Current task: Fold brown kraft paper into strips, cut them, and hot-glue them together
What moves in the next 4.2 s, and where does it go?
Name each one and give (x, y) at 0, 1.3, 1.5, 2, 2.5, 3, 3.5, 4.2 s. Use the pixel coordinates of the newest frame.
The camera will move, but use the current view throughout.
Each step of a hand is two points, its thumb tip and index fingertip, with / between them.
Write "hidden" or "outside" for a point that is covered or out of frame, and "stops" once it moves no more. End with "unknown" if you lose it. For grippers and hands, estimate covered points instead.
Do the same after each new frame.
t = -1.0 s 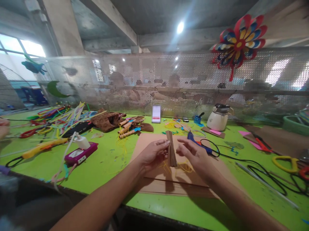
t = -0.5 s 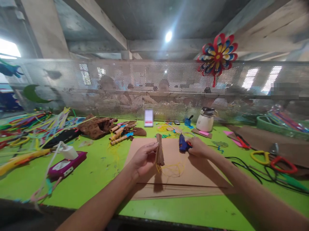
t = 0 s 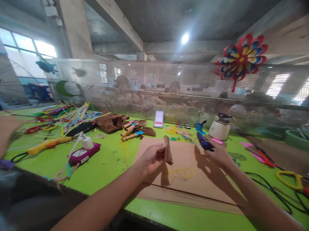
folded brown kraft paper strip: (168, 150) (170, 154) (170, 155) (170, 156) stops
blue hot glue gun: (205, 142) (201, 155) (201, 156) (201, 157) (201, 158) (201, 156) (200, 160) (203, 154)
left hand: (168, 146)/(169, 148) (173, 149)/(172, 151) (173, 149)/(171, 152) (172, 150)/(171, 152) (172, 152)/(171, 153) stops
right hand: (202, 148)/(203, 148) (203, 163)/(204, 170) (204, 164)/(205, 172) (203, 165)/(206, 174) (202, 165)/(208, 176) (203, 164)/(207, 174) (201, 168)/(205, 178) (203, 160)/(208, 173)

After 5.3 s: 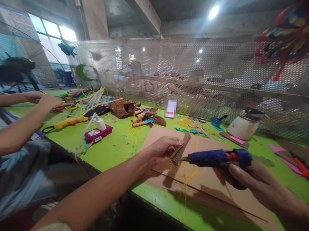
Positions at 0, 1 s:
blue hot glue gun: (225, 160) (217, 164)
right hand: (227, 168)/(226, 184) (217, 172)/(221, 183)

